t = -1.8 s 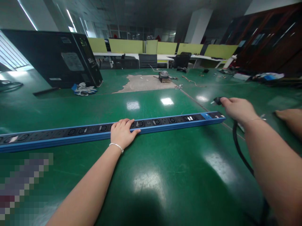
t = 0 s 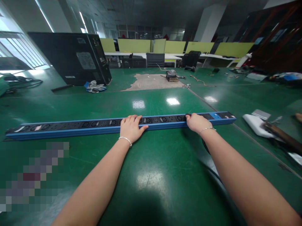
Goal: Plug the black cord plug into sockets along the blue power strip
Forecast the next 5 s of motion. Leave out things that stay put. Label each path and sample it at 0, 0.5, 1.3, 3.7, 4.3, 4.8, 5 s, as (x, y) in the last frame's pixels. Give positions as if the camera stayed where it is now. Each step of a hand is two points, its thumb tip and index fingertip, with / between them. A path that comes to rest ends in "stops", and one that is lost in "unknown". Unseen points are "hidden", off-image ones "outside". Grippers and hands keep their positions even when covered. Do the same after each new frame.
black power plug with cord: (188, 117) (189, 117) (192, 112) (157, 118) stops
right hand: (187, 116)/(191, 120) (188, 115)/(190, 120) (192, 110)/(196, 115) (157, 118)/(161, 124) (156, 119)/(160, 122) (158, 120)/(159, 124) (157, 122)/(160, 125)

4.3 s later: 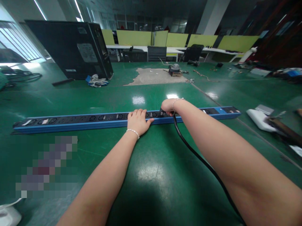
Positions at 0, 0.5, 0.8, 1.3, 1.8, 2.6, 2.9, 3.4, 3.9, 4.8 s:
black power plug with cord: (162, 112) (163, 113) (163, 113) (163, 114) (164, 114) (164, 112) (165, 112) (163, 112) (162, 112) (133, 113)
left hand: (153, 119)/(147, 111) (153, 119)/(147, 111) (153, 118)/(147, 110) (152, 119)/(146, 111) (153, 117)/(147, 111) (166, 112)/(163, 111) (166, 111)/(163, 111) (164, 111)/(161, 110) (165, 111)/(160, 111) (135, 110)/(130, 112)

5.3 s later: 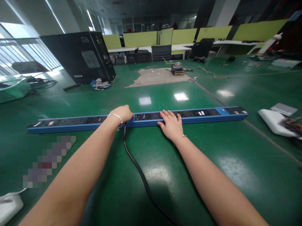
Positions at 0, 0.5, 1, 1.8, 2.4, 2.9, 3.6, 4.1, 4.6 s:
black power plug with cord: (128, 116) (130, 115) (130, 115) (131, 116) (131, 101) (96, 110) (104, 117) stops
left hand: (132, 114)/(128, 112) (132, 115)/(127, 114) (132, 115)/(128, 114) (131, 114)/(128, 115) (131, 101)/(123, 100) (96, 108)/(92, 110) (105, 115)/(100, 116) stops

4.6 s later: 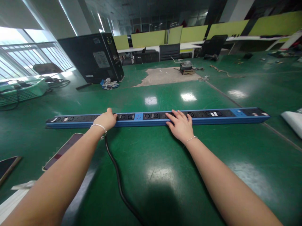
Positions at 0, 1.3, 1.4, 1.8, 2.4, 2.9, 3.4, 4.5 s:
black power plug with cord: (114, 115) (111, 116) (111, 115) (111, 116) (88, 91) (129, 112) (136, 115) (138, 115)
left hand: (115, 114)/(111, 115) (115, 114)/(109, 116) (115, 114)/(109, 116) (114, 114)/(109, 116) (85, 87)/(81, 90) (130, 109)/(128, 114) (138, 111)/(133, 112) (141, 113)/(135, 113)

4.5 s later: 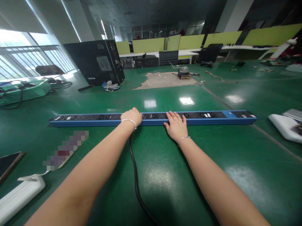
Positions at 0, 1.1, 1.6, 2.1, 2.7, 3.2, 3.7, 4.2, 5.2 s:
black power plug with cord: (137, 115) (160, 115) (161, 115) (161, 115) (161, 116) (162, 115) (160, 115) (161, 115) (177, 99)
left hand: (141, 114)/(135, 114) (161, 112)/(159, 119) (162, 113)/(161, 117) unknown
right hand: (165, 123)/(166, 113) (165, 123)/(166, 114) (165, 123)/(166, 114) (166, 123)/(166, 114) (171, 119)/(169, 110) (161, 114)/(162, 116) (159, 115)/(161, 116) (161, 113)/(162, 116) (176, 98)/(177, 100)

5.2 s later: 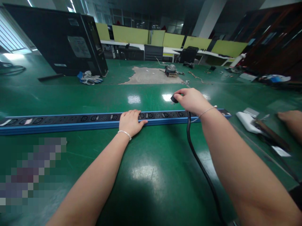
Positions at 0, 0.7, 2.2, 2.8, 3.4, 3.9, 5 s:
black power plug with cord: (175, 98) (197, 112) (189, 113) (192, 110) (214, 111) (210, 111) (209, 112)
right hand: (176, 97)/(175, 99) (197, 110)/(198, 111) (188, 112)/(190, 112) (191, 109)/(194, 109) (213, 109)/(214, 112) (210, 109)/(212, 111) (208, 111)/(211, 113)

